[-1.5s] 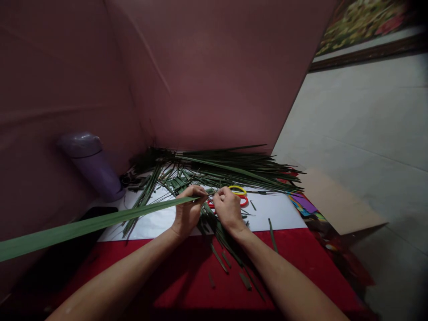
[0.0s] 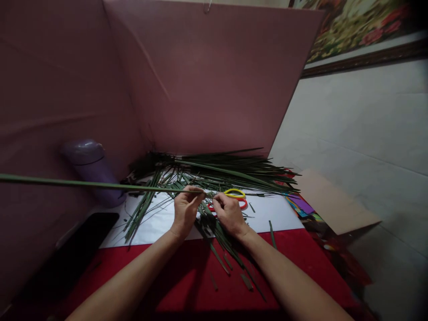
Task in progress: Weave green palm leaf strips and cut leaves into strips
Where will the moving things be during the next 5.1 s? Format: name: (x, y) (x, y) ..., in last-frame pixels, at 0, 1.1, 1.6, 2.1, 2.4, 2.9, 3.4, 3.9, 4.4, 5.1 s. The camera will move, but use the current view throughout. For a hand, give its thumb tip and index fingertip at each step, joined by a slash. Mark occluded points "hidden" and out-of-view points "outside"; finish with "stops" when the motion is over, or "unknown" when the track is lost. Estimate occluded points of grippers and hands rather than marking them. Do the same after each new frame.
long green palm leaf: (100, 185) (120, 169) (169, 153) (175, 156) (169, 153) (170, 153) (171, 161) (175, 172) (169, 171) (166, 167)
small red scissors: (211, 208) (211, 208) (211, 208) (211, 208) (211, 208) (213, 210) (218, 198) (213, 205) (212, 212) (210, 212)
scissors with yellow and red handles: (235, 197) (235, 197) (235, 197) (229, 189) (232, 194) stops
left hand: (206, 194)/(203, 193) (213, 199)/(214, 200) (205, 194)/(205, 199) (206, 197)/(203, 194) (201, 195)/(198, 190) (198, 194)/(196, 189) (199, 194)/(197, 191) (196, 193)/(195, 188) stops
right hand: (216, 200)/(213, 204) (225, 195)/(224, 201) (230, 187)/(226, 185) (235, 194)/(229, 192) (216, 210)/(213, 212) (219, 212)/(215, 211) (220, 201)/(220, 193) (211, 206)/(211, 207) (208, 215)/(210, 218) (207, 213)/(208, 215)

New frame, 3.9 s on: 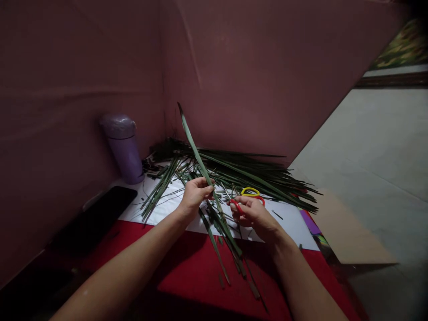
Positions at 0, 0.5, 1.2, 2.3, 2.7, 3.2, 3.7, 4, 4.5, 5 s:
long green palm leaf: (199, 162) (194, 160) (192, 155) (199, 168) (201, 170) (202, 169) (200, 166) (198, 166) (199, 166) (201, 169)
small red scissors: (233, 204) (232, 211) (229, 211) (224, 214) (224, 213) stops
left hand: (217, 188)/(216, 183) (213, 184)/(211, 179) (215, 186)/(213, 182) (213, 187)/(214, 182) (216, 189)/(216, 184) (217, 190)/(217, 183) (214, 183)/(212, 181) (210, 179)/(206, 183) (212, 182)/(208, 186) (213, 184)/(208, 187)
right hand: (231, 205)/(229, 205) (228, 213)/(228, 216) (226, 211)/(226, 213) (220, 212)/(221, 208) stops

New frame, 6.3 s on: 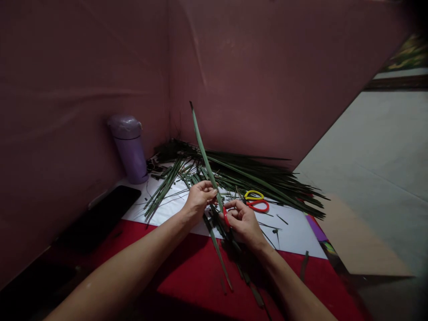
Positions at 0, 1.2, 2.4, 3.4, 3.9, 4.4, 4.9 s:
long green palm leaf: (209, 169) (208, 174) (208, 174) (209, 176) (211, 177) stops
left hand: (222, 192)/(218, 187) (218, 184)/(212, 188) (217, 184)/(213, 189) (219, 187)/(213, 187) (221, 190)/(215, 188) (222, 190)/(217, 188) (219, 185)/(213, 189)

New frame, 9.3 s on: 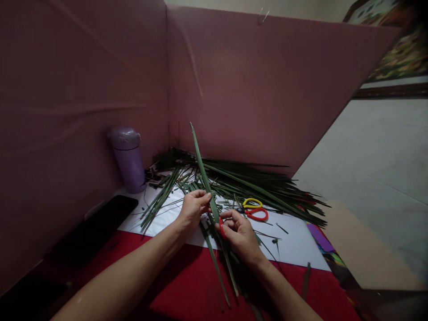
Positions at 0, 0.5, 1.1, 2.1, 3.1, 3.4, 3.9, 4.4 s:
long green palm leaf: (211, 196) (213, 198) (212, 198) (213, 200) (212, 203) (213, 204) (215, 206) (216, 208)

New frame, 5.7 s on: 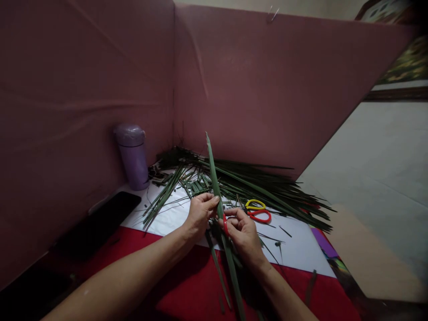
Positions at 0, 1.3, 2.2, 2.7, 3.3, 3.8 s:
left hand: (222, 196)/(217, 202) (218, 194)/(214, 200) (214, 188)/(211, 194) (217, 191)/(212, 196) (219, 194)/(215, 199) (221, 196)/(216, 201)

